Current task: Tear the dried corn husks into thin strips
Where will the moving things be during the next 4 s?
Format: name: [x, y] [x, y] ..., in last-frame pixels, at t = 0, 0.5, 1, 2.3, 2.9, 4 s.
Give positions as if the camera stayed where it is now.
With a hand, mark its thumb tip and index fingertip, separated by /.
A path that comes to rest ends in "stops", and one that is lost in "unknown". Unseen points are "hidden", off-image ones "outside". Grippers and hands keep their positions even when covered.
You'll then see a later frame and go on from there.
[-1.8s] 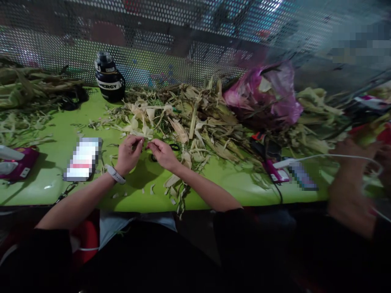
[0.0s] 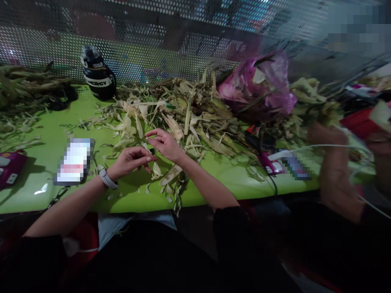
small pale corn husk piece: [155, 168] [140, 162] [145, 164] [151, 168] [148, 164] [147, 145]
left hand: [153, 159]/[151, 161] [150, 155]/[148, 158] [155, 163]/[152, 169] [150, 162]/[150, 158] [147, 157]/[147, 154] [140, 144]/[139, 139]
right hand: [146, 140]/[145, 138] [151, 138]/[154, 136] [146, 139]/[148, 135] [157, 166]/[156, 163] [154, 160]/[151, 159] [154, 145]/[154, 146]

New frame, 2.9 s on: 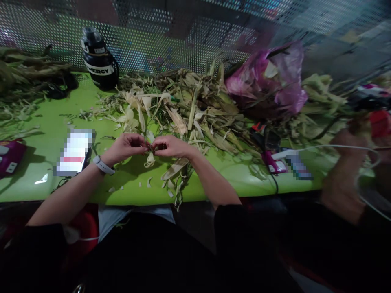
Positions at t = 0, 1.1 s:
small pale corn husk piece: [150, 158] [150, 139]
left hand: [149, 150]/[149, 147] [142, 137]/[141, 132]
right hand: [156, 154]/[153, 153] [157, 138]/[156, 139]

